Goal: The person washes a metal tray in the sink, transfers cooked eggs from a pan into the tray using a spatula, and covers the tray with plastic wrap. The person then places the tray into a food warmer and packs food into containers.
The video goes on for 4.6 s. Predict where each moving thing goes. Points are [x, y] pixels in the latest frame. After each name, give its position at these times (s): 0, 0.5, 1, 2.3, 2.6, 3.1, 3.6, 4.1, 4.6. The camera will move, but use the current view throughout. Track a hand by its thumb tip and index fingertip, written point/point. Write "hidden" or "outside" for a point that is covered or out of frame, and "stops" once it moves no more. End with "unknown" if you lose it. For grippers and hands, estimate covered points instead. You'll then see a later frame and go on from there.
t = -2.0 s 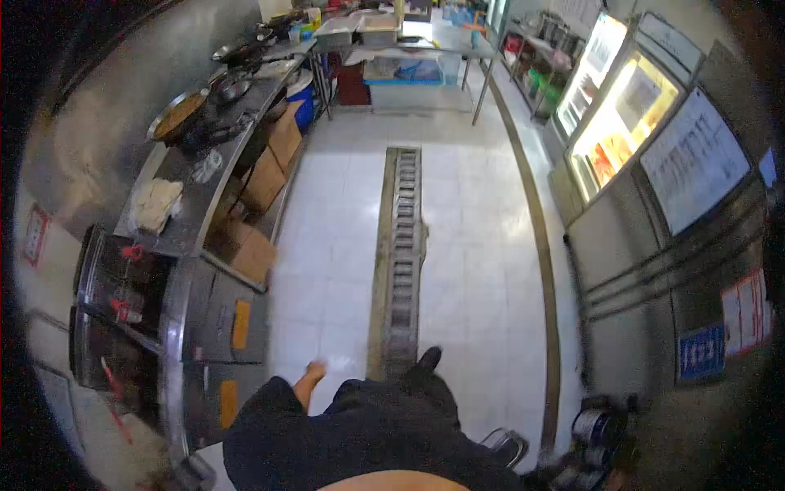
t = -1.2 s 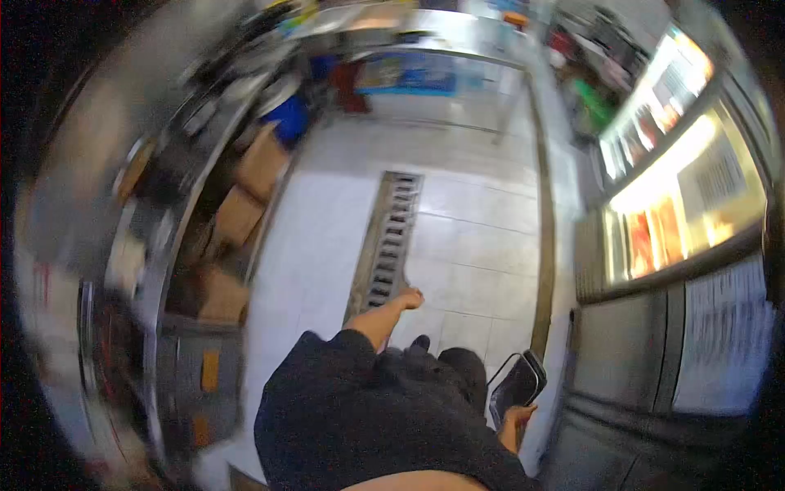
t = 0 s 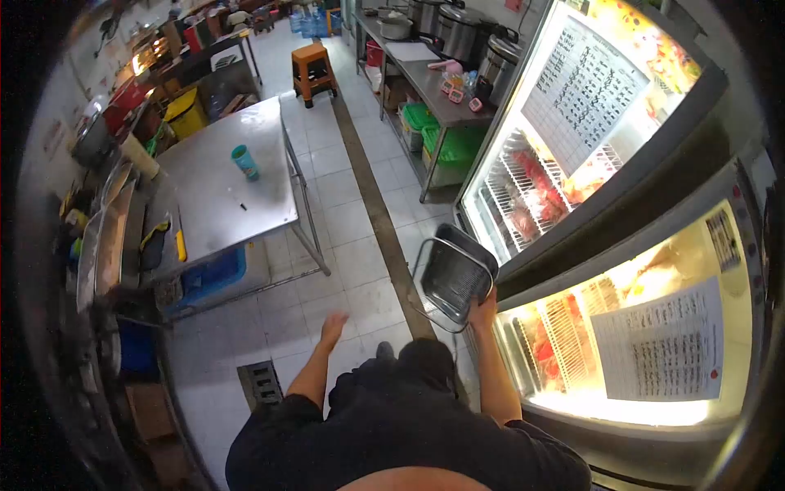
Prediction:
metal tray with wire mesh insert: [454, 277] [388, 180] [329, 148] [267, 83] [215, 81] [206, 117] [168, 115] [137, 116] hidden
crumpled clear plastic bag: hidden [458, 60] [449, 57] [269, 23] [247, 31] [210, 47] [174, 69] [167, 82] [167, 97]
left hand: [345, 321]/[343, 317] [362, 178]/[360, 179] [319, 154]/[323, 155] [272, 85]/[271, 90] [219, 82]/[218, 85] [211, 120]/[210, 124] [204, 122]/[203, 129] [142, 117]/[137, 119] [178, 111]/[178, 115]
right hand: [477, 299]/[488, 286] [417, 171]/[423, 161] [446, 72]/[461, 72] [276, 40]/[274, 42] [256, 42]/[253, 43] [218, 56]/[216, 58] [185, 75]/[184, 77] [177, 88]/[176, 90] [180, 102]/[181, 101]

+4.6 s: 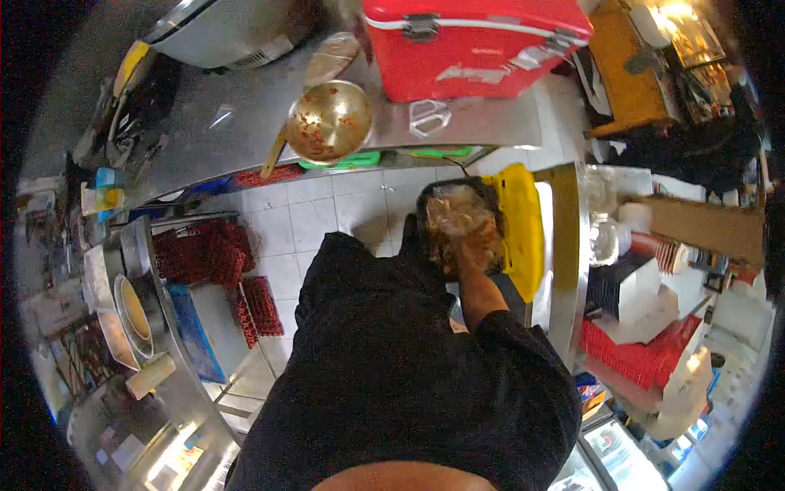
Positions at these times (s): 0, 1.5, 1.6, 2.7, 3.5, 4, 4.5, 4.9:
pink frying pan: [130, 68] [130, 68] [130, 68] [130, 81] [160, 105] [194, 107] [183, 109] [190, 107]
grey slotted spatula: hidden [97, 104] [97, 104] [97, 104] [97, 104] [97, 104] [170, 119] [156, 118]
scrambled eggs: [129, 65] [129, 65] [129, 65] [127, 84] [158, 109] [188, 114] [177, 115] [183, 110]
left hand: [293, 349]/[282, 349] [175, 155]/[181, 154] [173, 160]/[179, 162] [126, 130]/[130, 127] [181, 120]/[186, 123] [150, 164]/[157, 160] [190, 132]/[193, 116] [159, 128]/[165, 120]
right hand: [451, 240]/[462, 235] [173, 128]/[177, 120] [154, 123]/[156, 112] [112, 134]/[119, 134] [171, 140]/[183, 131] [213, 143]/[217, 128] [194, 154]/[197, 139] [218, 131]/[218, 131]

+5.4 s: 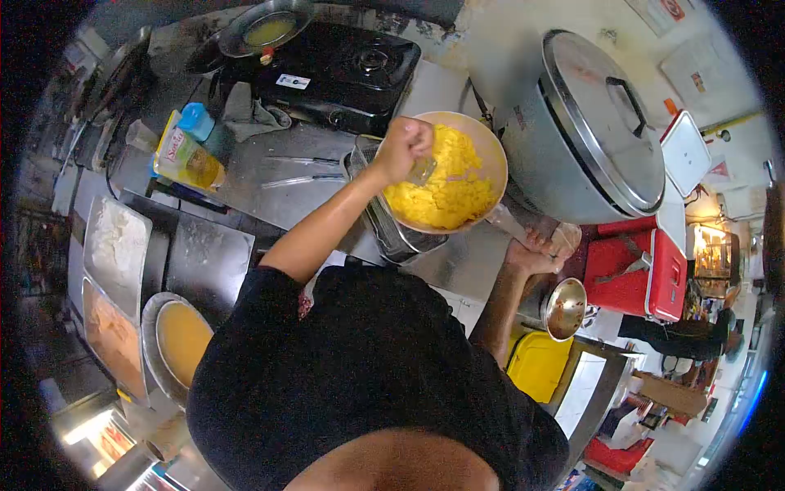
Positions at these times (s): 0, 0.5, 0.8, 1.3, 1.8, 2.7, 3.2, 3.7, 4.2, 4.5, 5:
pink frying pan: [443, 172] [424, 170] [429, 178] [454, 199] [457, 202] [457, 202] [450, 196] [464, 195] [468, 198] [469, 200] [478, 196]
grey slotted spatula: [417, 162] [347, 171] [322, 180] [371, 190] [390, 184] [449, 174] [412, 146] [433, 194] [428, 164] [423, 159] [410, 219]
scrambled eggs: [440, 179] [422, 173] [427, 176] [444, 199] [432, 198] [419, 199] [426, 191] [446, 185] [443, 202] [445, 207] [449, 194]
left hand: [420, 124]/[412, 154] [269, 144]/[305, 164] [232, 162]/[269, 175] [274, 158]/[315, 175] [296, 147]/[338, 167] [411, 160]/[424, 179] [346, 160]/[391, 156] [401, 264]/[412, 230] [431, 164]/[420, 167] [433, 153]/[421, 162] [362, 216]/[388, 223]
right hand: [562, 249]/[553, 239] [570, 214]/[543, 224] [577, 207]/[550, 220] [588, 220]/[572, 233] [592, 233]/[576, 244] [590, 230]/[570, 240] [573, 190]/[557, 204] [568, 184]/[557, 172] [564, 202]/[552, 179] [558, 194]/[547, 182] [546, 173]/[542, 164]

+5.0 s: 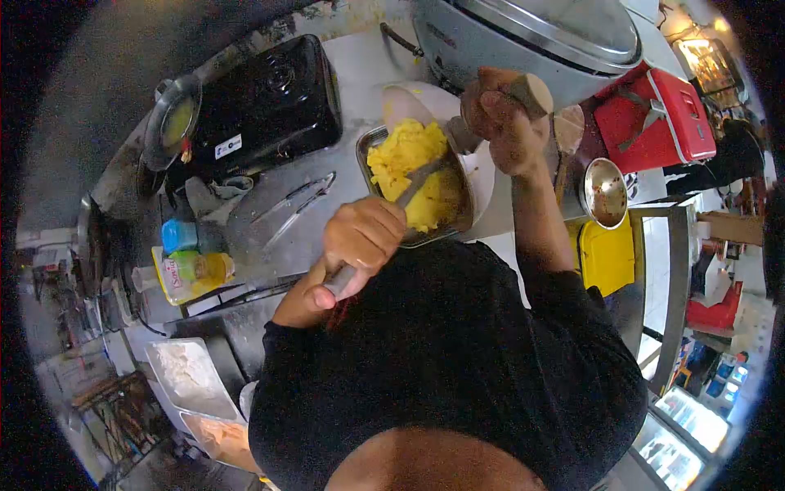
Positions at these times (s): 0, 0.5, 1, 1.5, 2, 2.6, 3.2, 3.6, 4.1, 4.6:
pink frying pan: [442, 153] [217, 216] [152, 354] [308, 446] [426, 432] [474, 407] [520, 327] [510, 297] [498, 283] [498, 358]
grey slotted spatula: [399, 206] [394, 256] [425, 212] [447, 248] [429, 198] [396, 178] [354, 174] [419, 190] [441, 221] [375, 177]
scrambled eggs: [411, 172] [408, 189] stops
left hand: [310, 298]/[355, 260] [305, 317]/[372, 293] [404, 239]/[421, 230] [367, 328]/[423, 284] [416, 253]/[431, 227] [366, 247]/[389, 214] [321, 286]/[351, 223] [366, 235]/[388, 220] [418, 278]/[427, 261] [395, 279]/[383, 224]
right hand: [488, 99]/[479, 89] [441, 64]/[427, 67] [429, 65]/[431, 84] [528, 49]/[530, 80] [485, 108]/[488, 123] [465, 95]/[487, 127] [471, 54]/[483, 87] [431, 49]/[445, 79] [404, 36]/[416, 64] [402, 21]/[420, 53]

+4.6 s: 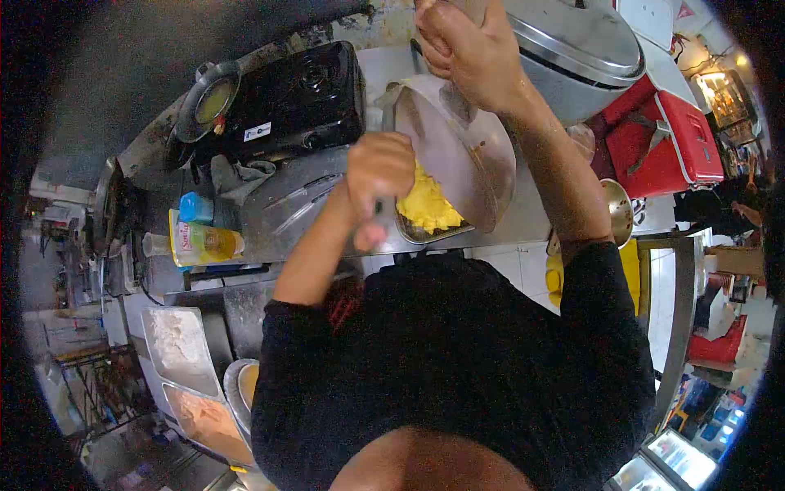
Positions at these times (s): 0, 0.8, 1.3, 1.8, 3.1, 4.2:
pink frying pan: [454, 152] [373, 81] [272, 40] [278, 56] [291, 70] [291, 70]
grey slotted spatula: [388, 137] [268, 227] [243, 277] [247, 348] [356, 217] [475, 180]
left hand: [393, 224]/[390, 187] [204, 298]/[235, 279] [207, 340]/[232, 322] [232, 366]/[256, 353] [299, 264]/[329, 254] [380, 218]/[385, 221]
right hand: [416, 8]/[427, 31] outside outside [388, 41]/[375, 46] [478, 151]/[482, 136] [511, 203]/[496, 180]

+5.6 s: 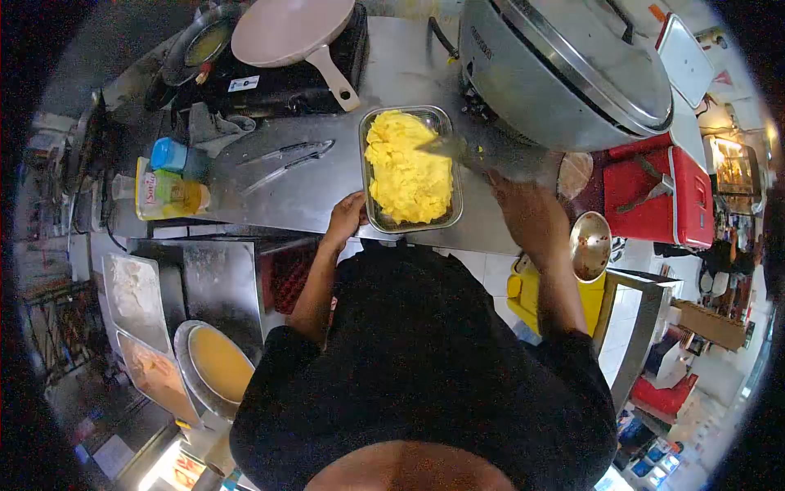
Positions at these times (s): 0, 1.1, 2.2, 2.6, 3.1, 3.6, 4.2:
metal tray with wire mesh insert: [410, 169] [407, 164] [396, 158] [399, 161] [400, 161] [399, 162] [395, 167]
grey slotted spatula: [469, 162] [479, 191] [437, 132] [445, 170] [442, 165] [452, 136] [271, 38]
left hand: [363, 196]/[368, 196] [368, 189]/[367, 179] [343, 187]/[354, 188] [343, 187]/[351, 189] [343, 186]/[351, 185] [346, 190]/[354, 190] [335, 208]/[345, 205]
right hand: [497, 193]/[493, 175] [502, 205]/[500, 191] [468, 160]/[464, 140] [477, 197]/[467, 180] [463, 194]/[461, 173] [479, 167]/[470, 166] [328, 33]/[318, 43]

